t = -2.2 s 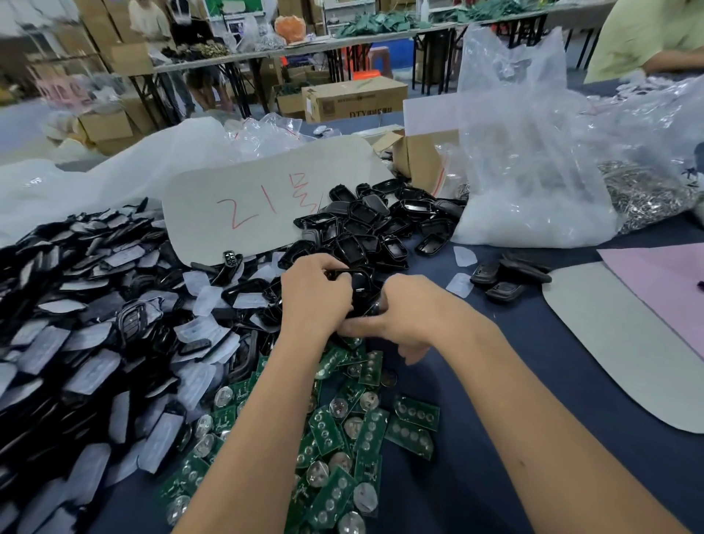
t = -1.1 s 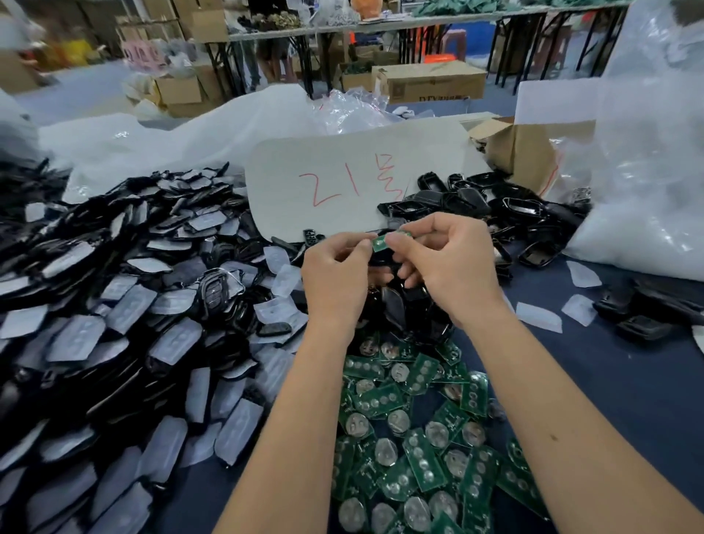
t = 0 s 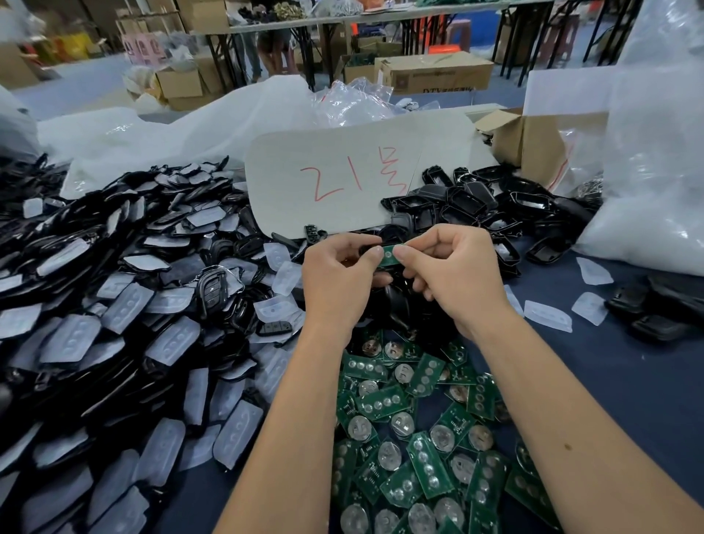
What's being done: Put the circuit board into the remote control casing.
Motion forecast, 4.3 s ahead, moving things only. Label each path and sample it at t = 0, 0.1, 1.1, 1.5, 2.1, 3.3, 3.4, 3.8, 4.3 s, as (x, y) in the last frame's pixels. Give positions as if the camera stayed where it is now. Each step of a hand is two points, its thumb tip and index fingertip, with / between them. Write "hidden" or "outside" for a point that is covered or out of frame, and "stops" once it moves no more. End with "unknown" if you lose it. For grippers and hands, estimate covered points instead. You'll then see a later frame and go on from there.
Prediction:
black remote casing shell: (387, 253) (389, 254) (375, 246) (317, 230) (39, 258) (416, 295) stops
green circuit board: (388, 257) (390, 258) (376, 250) (320, 233) (62, 257) (417, 293) stops
black remote cover with button pad: hidden hidden hidden hidden hidden (418, 266) (419, 274) (444, 247) (416, 236)
left hand: (375, 250)/(381, 242) (379, 253)/(382, 243) (370, 251)/(373, 236) (315, 225)/(310, 216) (18, 255)/(17, 246) (398, 244)/(409, 234) (409, 243)/(416, 243) (417, 258)/(412, 254) (400, 253)/(402, 242)
right hand: (396, 248)/(406, 254) (396, 250)/(406, 256) (383, 249)/(389, 246) (329, 234)/(336, 232) (154, 331)/(113, 311) (425, 277)/(422, 270) (422, 285)/(420, 271) (420, 240)/(438, 228) (431, 239)/(431, 223)

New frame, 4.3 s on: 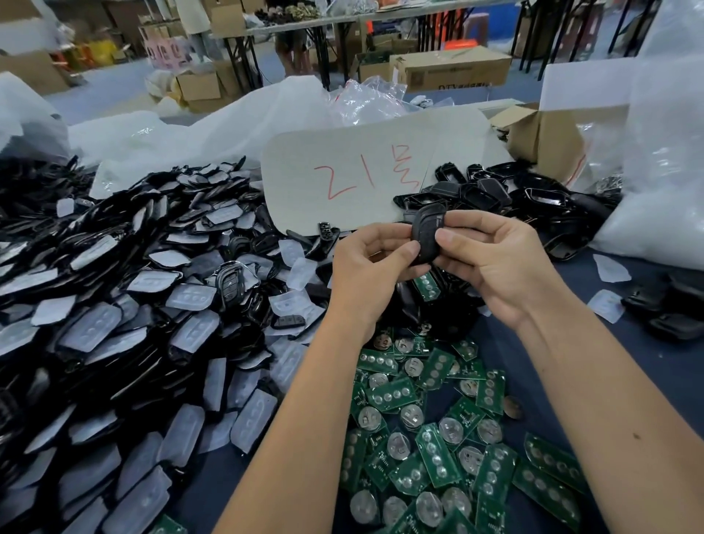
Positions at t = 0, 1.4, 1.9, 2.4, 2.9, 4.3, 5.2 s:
black remote casing shell: (427, 290) (427, 290) (422, 277) (390, 240) (395, 246) (427, 253) (427, 245)
green circuit board: (427, 287) (427, 287) (424, 286) (397, 243) (401, 254) hidden hidden
black remote cover with button pad: (427, 232) (451, 218) (472, 210) (441, 232) (433, 243) (433, 246) (428, 241)
left hand: (411, 249)/(413, 238) (434, 240)/(421, 229) (432, 263)/(416, 261) (382, 232)/(399, 227) (398, 233)/(402, 220) (436, 262)/(439, 241) (418, 258)/(412, 242)
right hand: (442, 235)/(442, 219) (445, 214)/(450, 211) (491, 200)/(467, 193) (460, 221)/(434, 215) (453, 231)/(427, 225) (426, 228)/(435, 233) (446, 230)/(433, 227)

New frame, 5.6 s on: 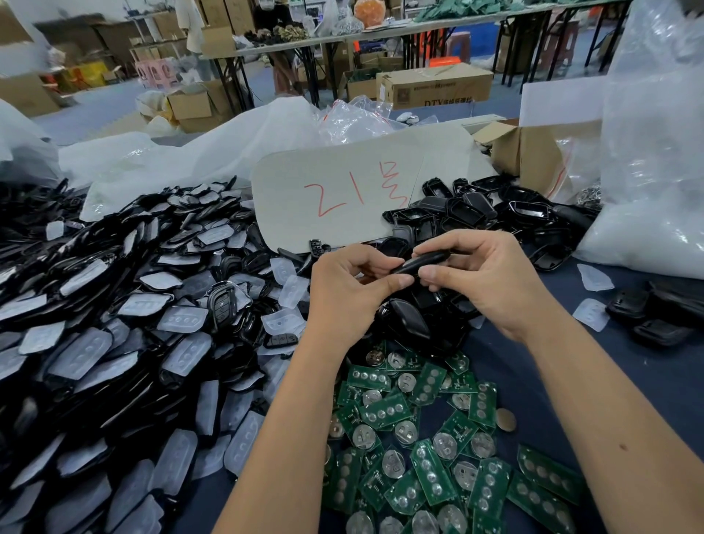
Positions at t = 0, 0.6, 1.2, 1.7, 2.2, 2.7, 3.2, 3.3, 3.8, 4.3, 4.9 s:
black remote casing shell: (419, 265) (419, 275) (396, 257) (401, 260) (402, 262) (417, 271) (606, 303) (650, 316) (653, 326) stops
black remote cover with button pad: (420, 260) (419, 270) (396, 250) (400, 255) (401, 257) (416, 265) (607, 298) (651, 311) (653, 322) stops
black remote casing shell: hidden hidden hidden hidden hidden hidden hidden hidden hidden (437, 300) (394, 247)
left hand: (408, 282)/(399, 269) (404, 291)/(403, 269) (408, 271)/(396, 258) (409, 281)/(401, 258) (410, 285)/(401, 261) (396, 267)/(387, 265) (617, 335)/(608, 334) (643, 336)/(636, 338) (468, 295)/(465, 288) (434, 284)/(438, 285) (369, 255)/(372, 257)
right hand: (421, 275)/(418, 252) (413, 288)/(414, 270) (432, 236)/(416, 264) (420, 244)/(422, 273) (414, 248)/(427, 274) (426, 250)/(432, 270) (582, 283)/(578, 289) (621, 274)/(614, 278) (480, 300)/(482, 283) (469, 260)/(481, 256) (437, 344)/(460, 336)

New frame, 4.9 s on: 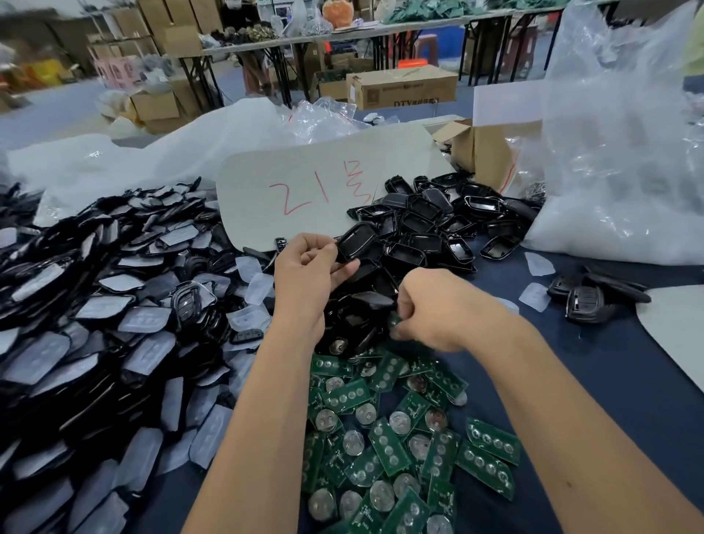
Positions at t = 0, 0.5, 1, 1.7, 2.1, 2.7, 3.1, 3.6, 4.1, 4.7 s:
black remote casing shell: (354, 241) (348, 253) (349, 259) (359, 264) (353, 263) (221, 307) (230, 308) (288, 303) (370, 304) (370, 304)
green circuit board: (394, 322) (369, 240) (353, 259) (360, 263) (354, 264) (223, 307) (232, 308) (290, 302) (370, 303) (370, 303)
black remote cover with button pad: hidden hidden hidden hidden hidden (206, 434) (211, 432) (330, 277) (389, 279) (377, 236)
left hand: (331, 250)/(333, 251) (331, 260)/(336, 253) (334, 264)/(341, 262) (348, 263)/(346, 262) (347, 264)/(340, 257) (212, 299)/(218, 296) (220, 298)/(224, 294) (282, 293)/(275, 282) (346, 270)/(369, 260) (364, 249)/(366, 246)
right hand: (396, 331)/(417, 323) (377, 225)/(373, 219) (361, 248)/(366, 248) (360, 258)/(372, 257) (355, 258)/(381, 248) (230, 415)/(217, 398) (212, 443)/(199, 423) (331, 260)/(328, 264) (382, 260)/(379, 267) (387, 234)/(388, 217)

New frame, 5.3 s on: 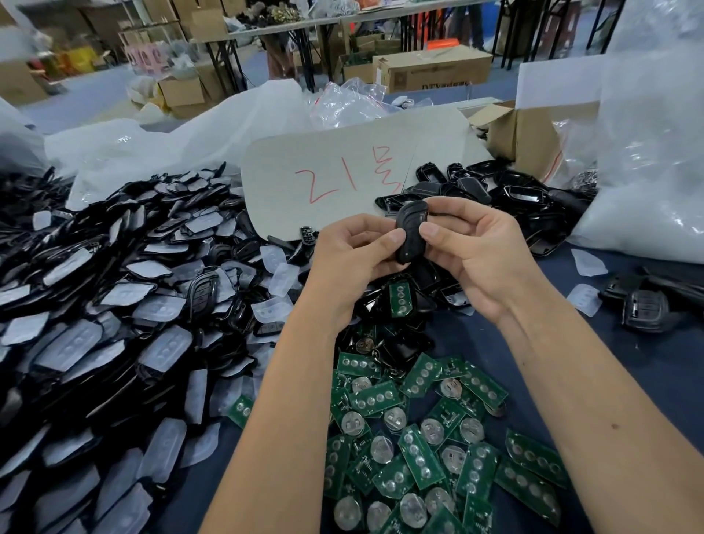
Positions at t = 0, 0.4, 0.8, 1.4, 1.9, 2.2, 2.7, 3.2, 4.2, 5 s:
black remote casing shell: (400, 299) (400, 299) (400, 299) (401, 304) (390, 267) (374, 242) (371, 241) (372, 242) (399, 256) (405, 254)
green circuit board: (400, 298) (400, 298) (400, 298) (401, 308) (390, 267) (373, 244) (371, 243) (372, 244) hidden hidden
black remote cover with button pad: (410, 231) (411, 231) (408, 209) (450, 202) (440, 208) (410, 235) (404, 245) (404, 243) (406, 244) (410, 248)
left hand: (398, 238)/(400, 235) (399, 236)/(404, 236) (393, 229)/(394, 226) (413, 290)/(387, 271) (396, 270)/(377, 266) (370, 248)/(372, 246) (370, 250)/(370, 248) (371, 251)/(366, 246) (399, 252)/(395, 249) (403, 270)/(405, 249)
right hand: (422, 231)/(424, 208) (424, 227)/(425, 209) (405, 217)/(414, 208) (473, 190)/(450, 184) (461, 197)/(439, 190) (425, 225)/(406, 215) (416, 232)/(399, 226) (416, 231)/(401, 224) (409, 236)/(409, 235) (418, 232)/(405, 220)

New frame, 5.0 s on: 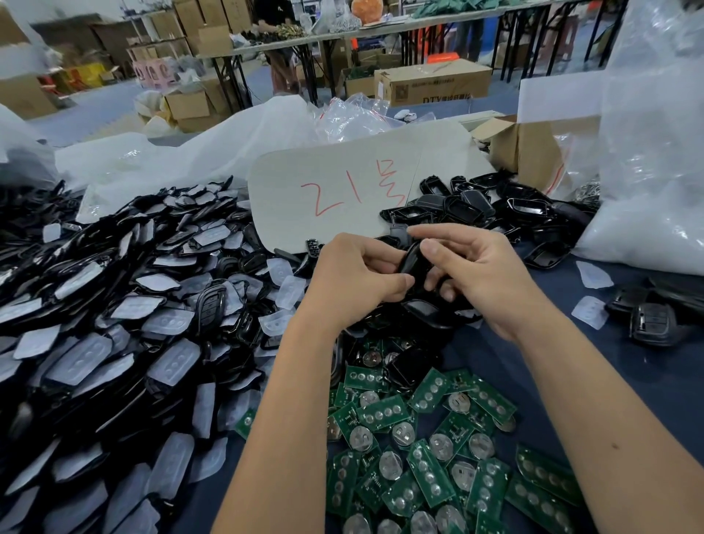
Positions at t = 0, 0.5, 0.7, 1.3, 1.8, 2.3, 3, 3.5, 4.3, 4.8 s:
black remote casing shell: (411, 268) (411, 256) (416, 253) (414, 269) (388, 253) (393, 258) (392, 259) (400, 268) (582, 289) (609, 318)
black remote cover with button pad: (416, 261) (412, 251) (417, 247) (415, 264) (388, 247) (392, 252) (391, 253) (399, 263) (582, 283) (610, 313)
left hand: (409, 282)/(411, 263) (406, 270)/(398, 254) (404, 271)/(395, 257) (401, 284)/(403, 253) (404, 272)/(388, 253) (410, 277)/(395, 253) (398, 270)/(391, 254) (405, 277)/(380, 251) (555, 298)/(545, 292) (531, 286)/(541, 282)
right hand: (423, 245)/(411, 234) (423, 248)/(419, 243) (418, 258)/(416, 241) (401, 280)/(407, 263) (421, 237)/(411, 258) (414, 240)/(423, 273) (412, 241)/(415, 270) (408, 251)/(421, 278) (576, 252)/(584, 277) (568, 263)/(585, 278)

